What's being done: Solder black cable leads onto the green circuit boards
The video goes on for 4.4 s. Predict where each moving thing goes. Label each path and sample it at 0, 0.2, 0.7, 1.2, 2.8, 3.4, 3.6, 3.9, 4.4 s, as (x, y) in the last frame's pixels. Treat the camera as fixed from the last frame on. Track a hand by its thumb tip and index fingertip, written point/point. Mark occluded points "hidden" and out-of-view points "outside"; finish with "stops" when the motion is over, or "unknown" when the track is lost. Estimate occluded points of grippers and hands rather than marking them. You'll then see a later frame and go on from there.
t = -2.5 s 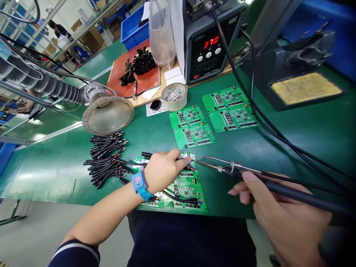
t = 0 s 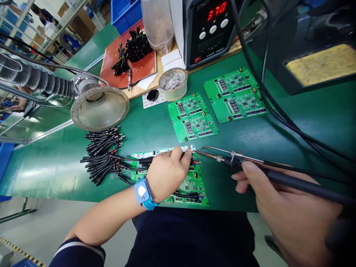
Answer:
soldering iron: (267, 174) (266, 173) (268, 174) (265, 175) (306, 225) (297, 223) (295, 223) (292, 220) hidden
left hand: (182, 159)/(189, 148) (181, 158)/(188, 148) (182, 158)/(188, 148) (182, 158)/(189, 147) (188, 190)/(194, 180) (193, 191)/(194, 179) (193, 191)/(195, 178) (194, 190)/(195, 180) (193, 188)/(195, 182)
right hand: (243, 161)/(240, 172) (243, 160)/(240, 170) (247, 163)/(247, 166) (239, 163)/(239, 167) (279, 205)/(280, 208) (270, 203)/(270, 210) (268, 203)/(269, 211) (266, 202)/(267, 208) unknown

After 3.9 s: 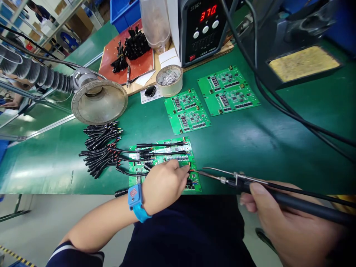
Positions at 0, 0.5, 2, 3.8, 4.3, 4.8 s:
soldering iron: (270, 194) hidden (268, 190) hidden hidden (305, 171)
left hand: (188, 176)/(190, 168) (187, 174)/(189, 170) (186, 169)/(184, 170) (180, 171)/(183, 169) (181, 171)/(184, 167) (179, 175)/(185, 166)

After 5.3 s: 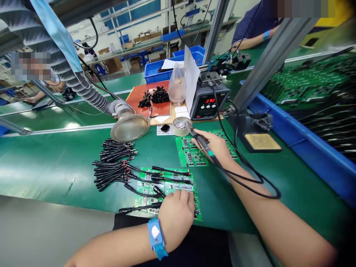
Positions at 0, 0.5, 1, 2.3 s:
soldering iron: (204, 145) (319, 135) hidden (256, 132)
left hand: (188, 204)/(192, 193) (186, 236)/(194, 227) (184, 233)/(187, 217) (182, 240)/(184, 219)
right hand: (198, 136)/(201, 130) (286, 122)/(281, 124) unknown

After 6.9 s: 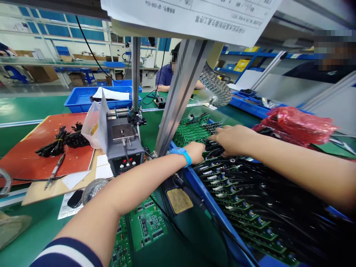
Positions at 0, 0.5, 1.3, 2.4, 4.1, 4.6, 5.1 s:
stack of green circuit boards: hidden hidden hidden (184, 136) (190, 129) hidden outside
right hand: (208, 140)/(209, 134) (210, 161)/(209, 165) (204, 164)/(208, 163) (184, 141)/(182, 132) (211, 125)/(188, 128) unknown

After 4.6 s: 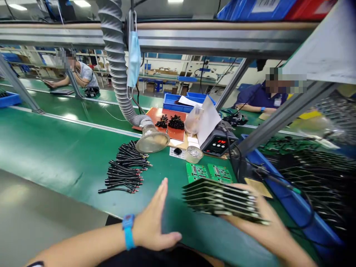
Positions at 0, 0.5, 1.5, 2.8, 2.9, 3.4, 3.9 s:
stack of green circuit boards: (222, 199) (193, 203) hidden (274, 249) (291, 259) (284, 239) hidden
green circuit board panel: hidden hidden (172, 220) (161, 209) stops
green circuit board panel: hidden hidden hidden (197, 228) (197, 228) (189, 218) (189, 218)
green circuit board panel: hidden hidden hidden (232, 239) (232, 239) (221, 234) (223, 229)
green circuit board panel: hidden hidden hidden hidden (262, 251) (261, 250) (244, 234)
left hand: (174, 235)/(166, 186) (187, 222)/(180, 182) (173, 201)/(172, 206) (193, 264)/(209, 222) (193, 261)/(210, 222) outside outside/(248, 256)
right hand: (216, 213)/(216, 182) (191, 211)/(204, 189) unknown

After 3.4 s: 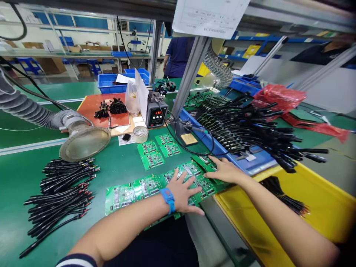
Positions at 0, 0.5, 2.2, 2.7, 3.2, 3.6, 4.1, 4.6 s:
soldering iron: (194, 128) (194, 128) hidden (161, 187) (157, 190) (151, 193) stops
green circuit board panel: (197, 180) (189, 175) stops
black cable lead: hidden hidden (58, 198) (112, 192) (110, 196) stops
left hand: (207, 218)/(206, 188) (187, 230)/(187, 199) (61, 200)/(63, 187) (121, 192)/(124, 186) (117, 194)/(119, 189) stops

